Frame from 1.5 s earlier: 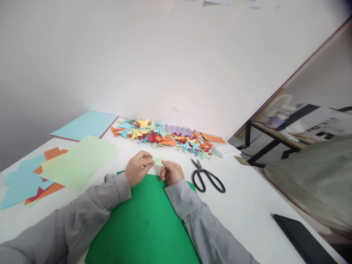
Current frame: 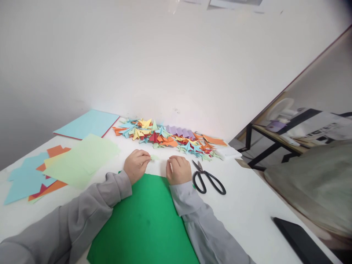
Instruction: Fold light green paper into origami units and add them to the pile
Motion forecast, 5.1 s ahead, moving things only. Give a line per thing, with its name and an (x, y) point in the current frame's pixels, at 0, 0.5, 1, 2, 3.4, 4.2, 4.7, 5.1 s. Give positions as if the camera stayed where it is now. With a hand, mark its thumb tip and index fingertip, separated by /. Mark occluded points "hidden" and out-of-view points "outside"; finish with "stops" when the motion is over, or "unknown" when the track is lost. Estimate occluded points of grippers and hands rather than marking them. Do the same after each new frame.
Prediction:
light green folded origami paper: (153, 158) (155, 161) (153, 162) (156, 166) (162, 167) (160, 165) (159, 163) (153, 173)
left hand: (150, 159)/(153, 160) (154, 162)/(156, 160) (156, 165)/(156, 159) (158, 167)/(158, 165) (157, 167)/(158, 160) (156, 166)/(155, 160) (154, 161)/(154, 155) (157, 169)/(157, 151)
right hand: (167, 163)/(166, 163) (165, 163)/(163, 163) (161, 165)/(159, 165) (159, 167)/(157, 166) (160, 165)/(161, 159) (154, 169)/(157, 161) (156, 166)/(158, 160) (159, 164)/(161, 163)

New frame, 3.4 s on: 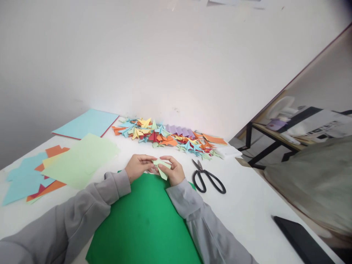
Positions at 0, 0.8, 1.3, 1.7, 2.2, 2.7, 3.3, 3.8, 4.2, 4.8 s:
light green folded origami paper: (161, 166) (159, 165) (158, 163) (152, 172) (154, 162) (154, 159) (159, 155) (162, 154) (170, 155) (165, 154)
left hand: (156, 166)/(157, 160) (156, 165)/(154, 160) (153, 160)/(153, 155) (156, 169)/(156, 151) (155, 162)/(150, 144) (154, 162)/(154, 147) (159, 159)/(161, 152) (161, 162)/(162, 155) (160, 160)/(165, 157) (161, 159)/(160, 154)
right hand: (159, 165)/(161, 159) (153, 169)/(156, 161) (155, 166)/(157, 159) (158, 164)/(160, 162) (159, 165)/(163, 164) (159, 163)/(163, 163) (165, 157)/(167, 156) (165, 161)/(164, 159) (160, 167)/(158, 158) (164, 161)/(176, 146)

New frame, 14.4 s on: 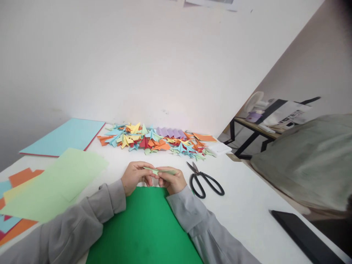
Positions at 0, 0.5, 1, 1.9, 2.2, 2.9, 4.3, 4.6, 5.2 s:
left hand: (155, 172)/(155, 169) (155, 167)/(156, 166) (158, 170)/(156, 170) (158, 173)/(155, 173) (158, 172)/(153, 179) (156, 173)/(151, 181) (158, 173)/(155, 178) stops
right hand: (157, 173)/(156, 169) (157, 174)/(155, 170) (156, 175)/(156, 173) (157, 175)/(157, 172) (157, 175)/(157, 172) (157, 177)/(155, 173) (158, 173)/(163, 159) (158, 172)/(164, 159) (155, 176)/(158, 174)

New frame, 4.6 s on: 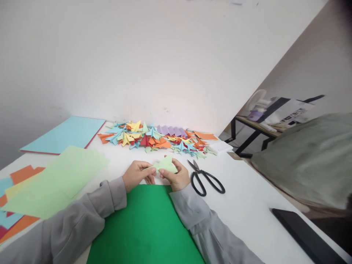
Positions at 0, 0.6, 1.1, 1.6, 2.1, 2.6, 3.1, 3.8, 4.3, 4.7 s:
light green folded origami paper: (164, 166) (166, 168) (167, 164) (168, 163) (167, 163) (171, 162) stops
right hand: (159, 170)/(165, 157) (156, 173)/(159, 172) (159, 169)/(162, 173) (160, 168)/(163, 171) (160, 168)/(161, 169) (161, 164)/(163, 171) (163, 164)/(165, 169) (163, 164)/(166, 169) (163, 164)/(166, 170) (160, 166)/(164, 175)

